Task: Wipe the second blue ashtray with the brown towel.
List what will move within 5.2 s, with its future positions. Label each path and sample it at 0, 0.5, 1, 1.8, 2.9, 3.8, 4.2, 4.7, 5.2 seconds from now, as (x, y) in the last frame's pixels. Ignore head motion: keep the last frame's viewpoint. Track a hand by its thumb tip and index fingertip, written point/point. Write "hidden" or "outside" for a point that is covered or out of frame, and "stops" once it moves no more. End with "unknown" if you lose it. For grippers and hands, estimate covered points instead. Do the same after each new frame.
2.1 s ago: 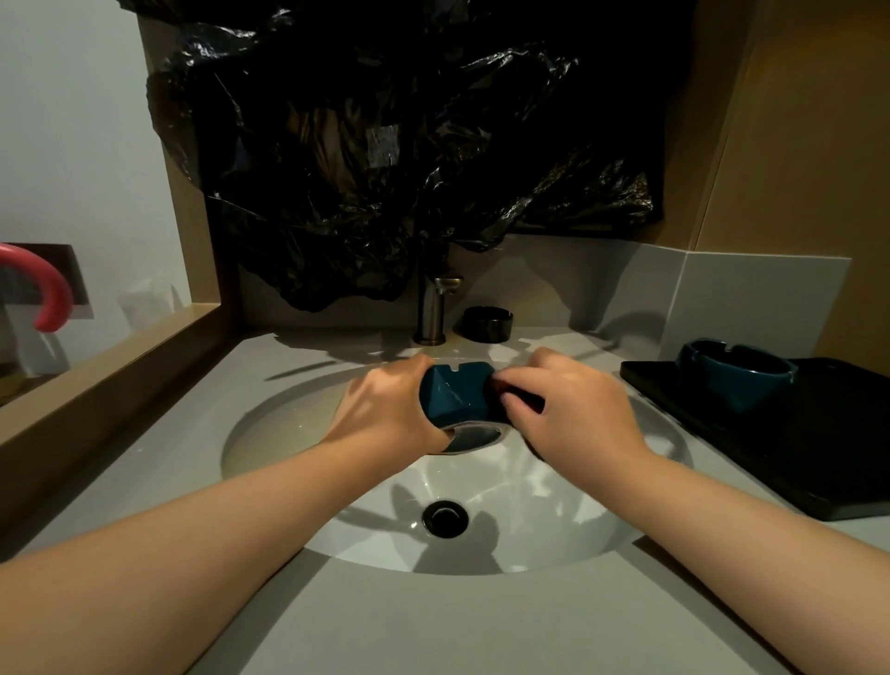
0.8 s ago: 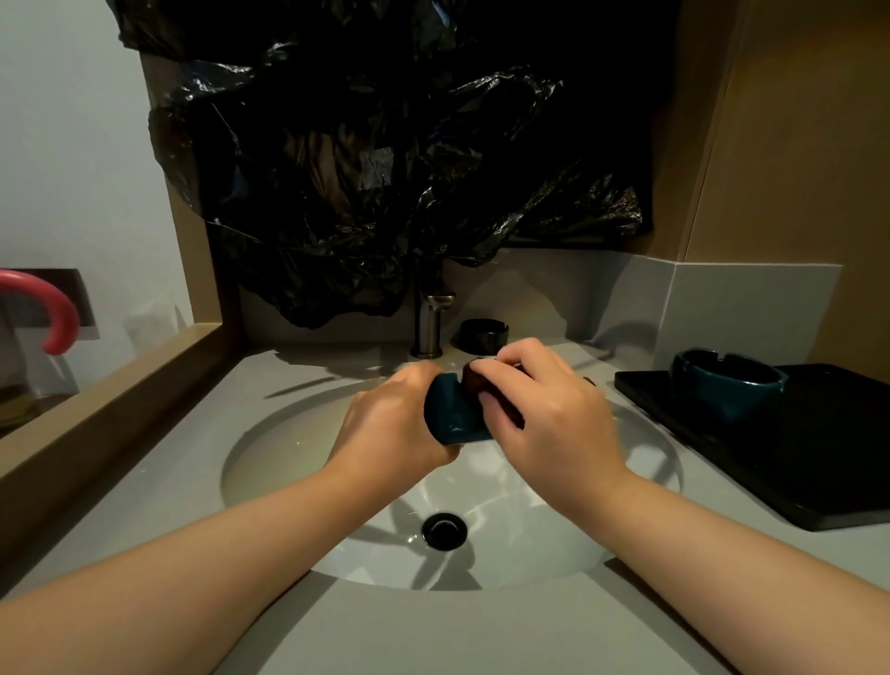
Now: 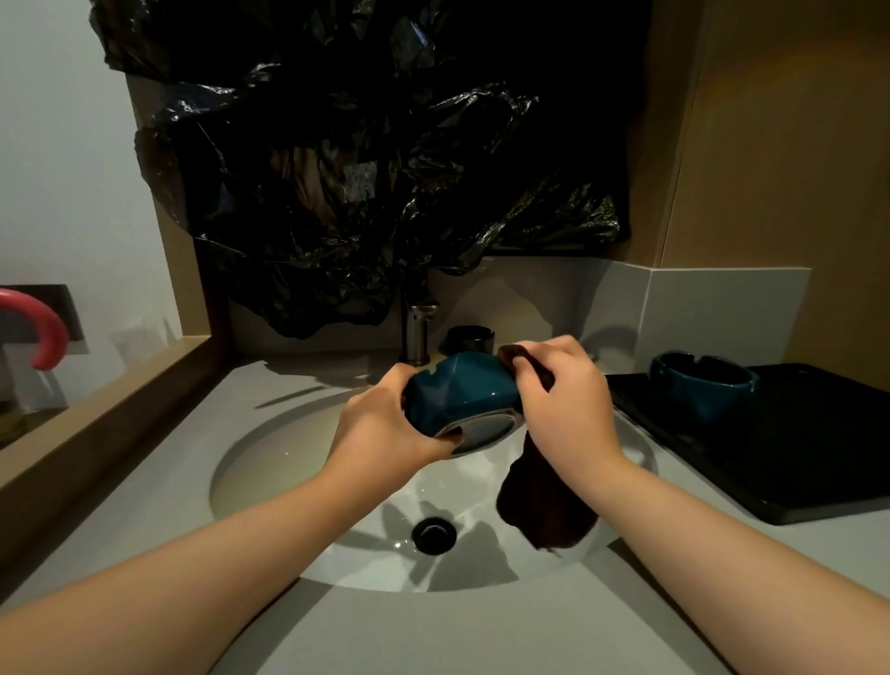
blue hexagonal ceramic ashtray: (463, 399) (485, 427) (483, 408) (495, 407) (468, 423) (466, 421) (465, 415) (485, 398) (475, 385)
brown towel: (542, 487) (572, 504) (560, 489) (600, 485) (542, 498) (536, 494) (551, 508) (548, 484) (614, 458)
left hand: (465, 435)/(436, 380) (496, 428)/(465, 406) (490, 430)/(459, 381) (483, 450)/(465, 390) (480, 429)/(463, 382) (481, 425)/(457, 387) (481, 424)/(456, 386) (487, 431)/(469, 377) (475, 414)/(445, 367)
right hand: (519, 349)/(507, 341) (499, 381)/(484, 368) (515, 348)/(502, 340) (510, 435)/(501, 376) (467, 409)/(454, 388) (497, 391)/(469, 376) (492, 380)/(471, 366) (531, 347)/(512, 339) (562, 365)/(557, 361)

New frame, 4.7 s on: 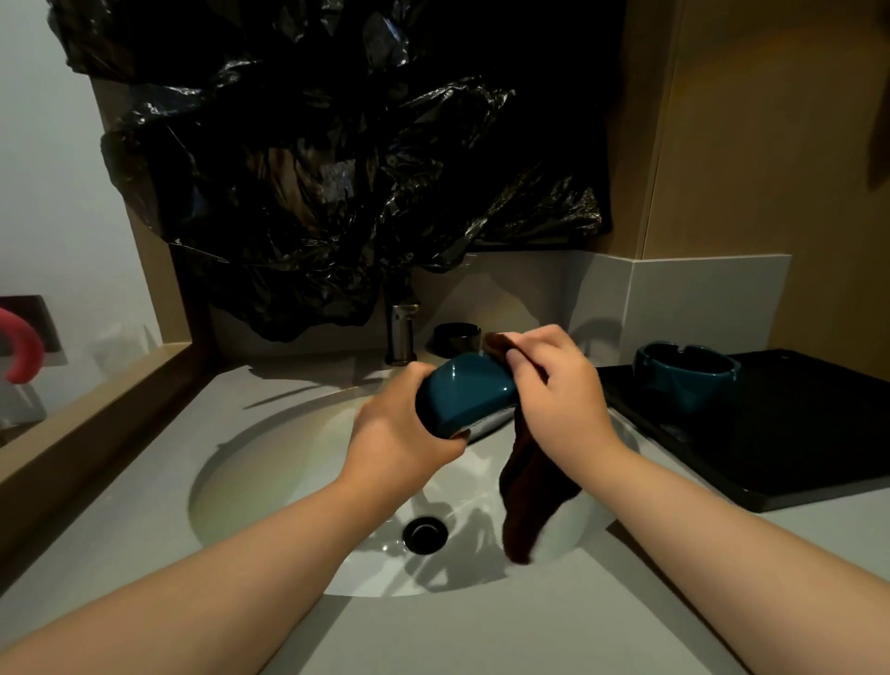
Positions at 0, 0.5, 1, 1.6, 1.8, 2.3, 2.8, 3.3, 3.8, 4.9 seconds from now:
blue hexagonal ceramic ashtray: (467, 397) (457, 383) (484, 406) (479, 414) (481, 419) (451, 416) (454, 422) (456, 425) (462, 388) (472, 436)
brown towel: (531, 480) (598, 452) (595, 476) (600, 449) (555, 485) (543, 512) (549, 510) (544, 510) (558, 461) (584, 460)
left hand: (470, 430)/(450, 375) (458, 413)/(426, 367) (478, 443)/(455, 379) (475, 440)/(458, 376) (480, 446)/(466, 386) (470, 430)/(444, 380) (470, 429)/(445, 390) (471, 420)/(449, 403) (464, 421)/(435, 373) (461, 424)/(449, 430)
right hand: (511, 343)/(492, 336) (544, 361)/(540, 356) (508, 429)/(496, 369) (518, 372)/(525, 359) (485, 361)/(491, 357) (468, 395)/(444, 378) (477, 388)/(448, 369) (477, 385)/(450, 363) (552, 343)/(545, 308) (530, 344)/(525, 328)

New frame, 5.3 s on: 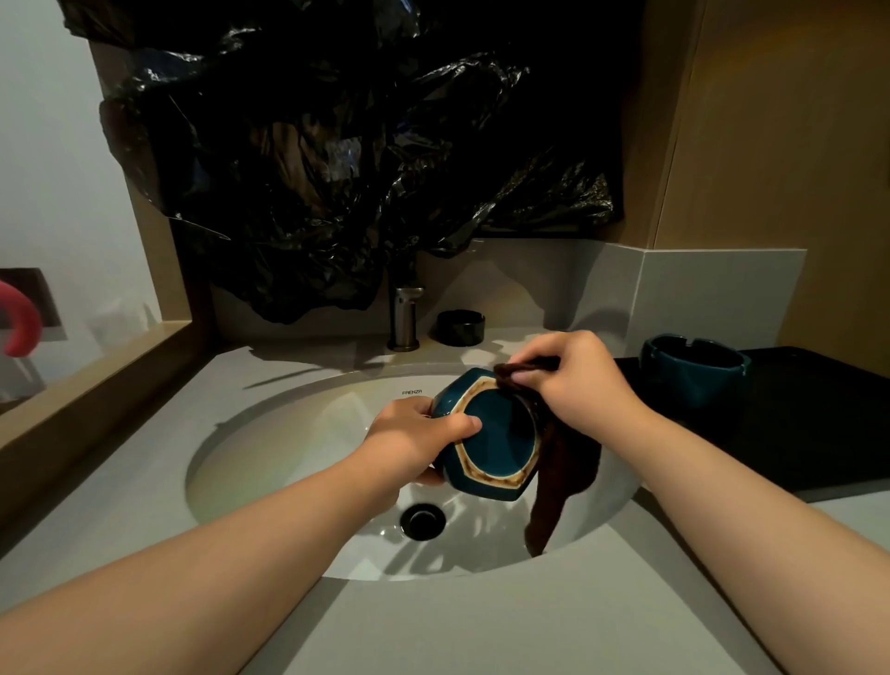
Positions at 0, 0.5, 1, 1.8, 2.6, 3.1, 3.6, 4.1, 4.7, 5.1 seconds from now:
blue hexagonal ceramic ashtray: (487, 434) (490, 429) (486, 435) (477, 420) (467, 402) (481, 399) (472, 398) (441, 389) (439, 383) (479, 439)
brown towel: (562, 463) (569, 461) (566, 482) (538, 490) (577, 482) (584, 452) (572, 457) (550, 482) (578, 483) (608, 453)
left hand: (476, 418)/(463, 420) (476, 414)/(464, 424) (477, 414)/(466, 430) (466, 397)/(456, 416) (451, 384)/(443, 399) (456, 382)/(455, 396) (445, 378)/(446, 397) (421, 374)/(422, 396) (415, 369)/(415, 389) (473, 421)/(461, 398)
right hand: (510, 372)/(499, 371) (514, 376)/(500, 372) (485, 394)/(465, 389) (481, 391)/(468, 379) (496, 400)/(478, 390) (545, 333)/(531, 320) (528, 359)/(514, 349) (479, 392)/(462, 390) (515, 380)/(494, 379) (514, 387)/(510, 361)

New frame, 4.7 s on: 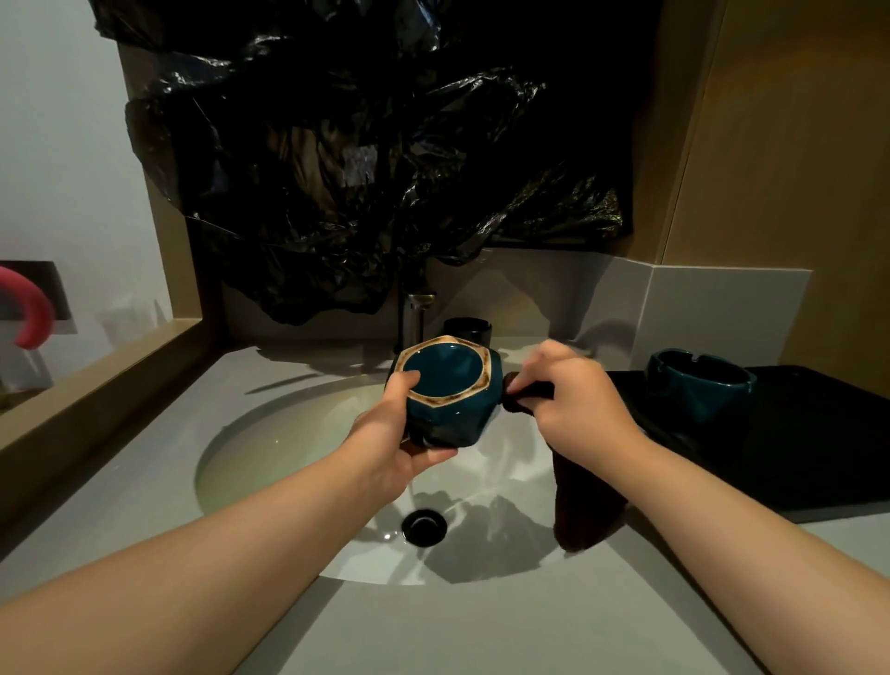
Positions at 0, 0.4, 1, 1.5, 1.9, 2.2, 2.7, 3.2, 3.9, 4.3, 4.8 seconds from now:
blue hexagonal ceramic ashtray: (448, 390) (487, 446) (506, 409) (486, 410) (481, 437) (485, 427) (478, 402) (469, 398) (495, 397) (498, 411) (494, 438)
brown towel: (584, 494) (616, 466) (598, 482) (598, 476) (546, 477) (575, 465) (577, 460) (570, 464) (564, 487) (584, 483) (589, 492)
left hand: (425, 375)/(423, 395) (481, 428)/(469, 406) (497, 415)/(454, 366) (478, 426)/(456, 397) (481, 443)/(462, 416) (480, 437)/(457, 414) (471, 411)/(457, 403) (458, 405)/(448, 403) (467, 421)/(464, 364) (458, 426)/(468, 340) (460, 397)/(471, 413)
right hand: (524, 389)/(503, 388) (524, 396)/(519, 370) (521, 409)/(520, 396) (533, 410)/(528, 398) (467, 385)/(469, 365) (534, 371)/(526, 361) (534, 368)/(522, 360) (527, 370)/(516, 359) (536, 390)/(523, 419) (521, 382)/(520, 424) (514, 399)/(512, 421)

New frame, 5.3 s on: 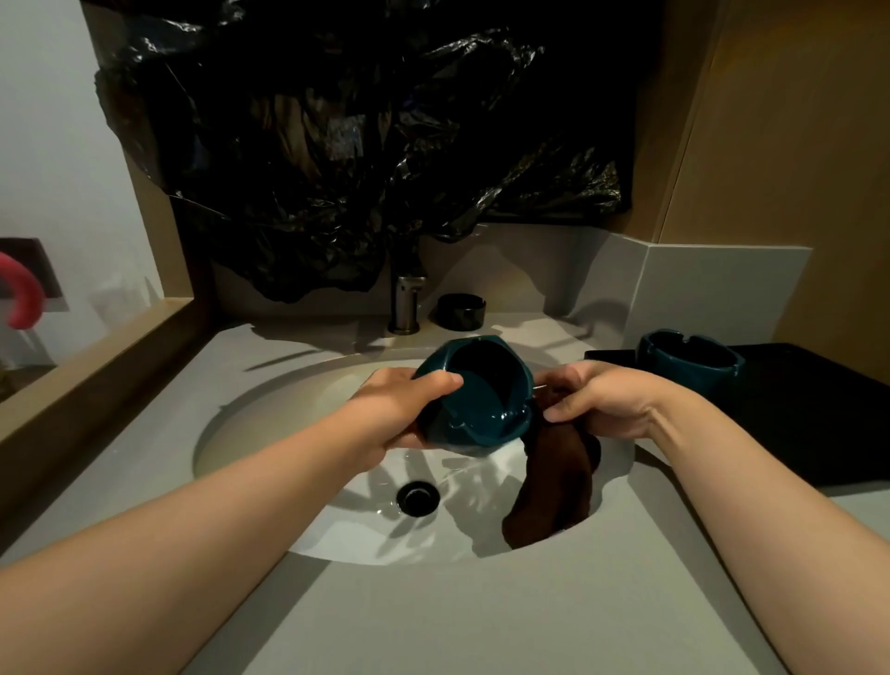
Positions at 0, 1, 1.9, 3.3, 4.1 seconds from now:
blue hexagonal ceramic ashtray: (473, 395) (451, 393) (452, 399) (479, 431) (443, 385)
brown towel: (553, 473) (503, 500) (467, 515) (546, 509) (570, 437)
left hand: (460, 378)/(456, 387) (445, 377)/(435, 385) (442, 379)/(435, 393) (470, 397)/(456, 417) (423, 365)/(418, 379)
right hand: (546, 423)/(512, 394) (477, 444)/(466, 439) (490, 456)/(455, 459) (526, 461)/(525, 450) (545, 387)/(538, 365)

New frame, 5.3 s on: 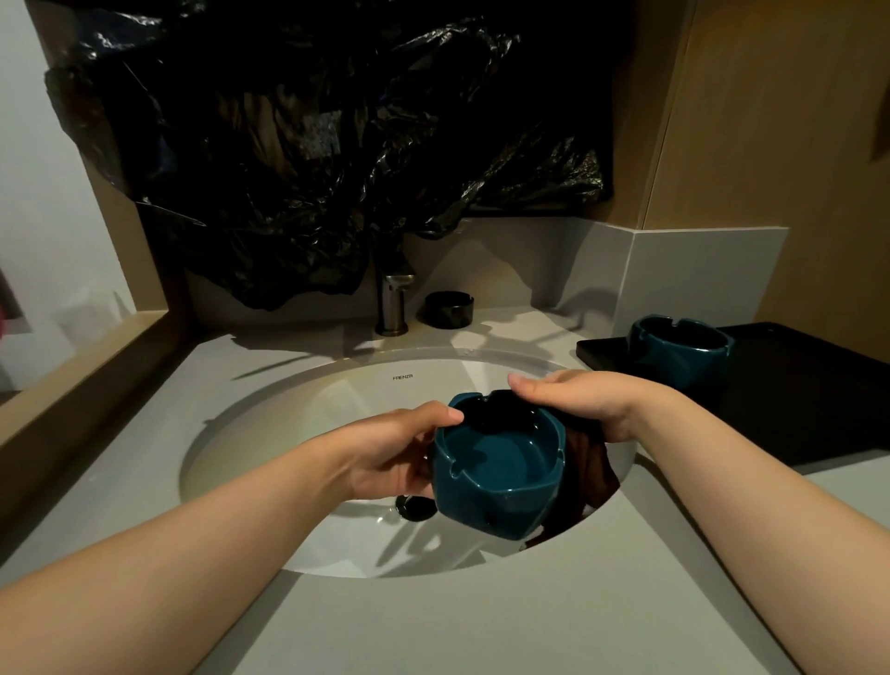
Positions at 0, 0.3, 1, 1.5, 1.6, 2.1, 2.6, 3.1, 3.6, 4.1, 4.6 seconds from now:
blue hexagonal ceramic ashtray: (499, 463) (487, 417) (464, 432) (459, 432) (454, 429) (451, 427) (438, 401) (458, 435) (443, 417) (469, 389) (654, 411)
brown towel: (581, 473) (560, 436) (552, 430) (512, 487) (514, 488) (519, 482) (460, 477) (513, 460) (486, 490) (611, 353) outside
left hand: (465, 422)/(474, 436) (450, 398)/(461, 409) (444, 390)/(437, 391) (447, 386)/(431, 378) (445, 385)/(425, 371) (445, 378)/(427, 360) (437, 364)/(423, 351) (445, 378)/(432, 372) (439, 367)/(427, 359) (442, 340)/(427, 343) (618, 354)/(609, 370)
right hand: (501, 382)/(500, 423) (550, 393)/(530, 384) (534, 372)/(518, 377) (483, 419)/(466, 415) (479, 431)/(467, 427) (480, 427)/(470, 426) (446, 418)/(430, 411) (487, 426)/(474, 428) (458, 437)/(435, 433) (625, 292)/(598, 250) outside/(885, 392)

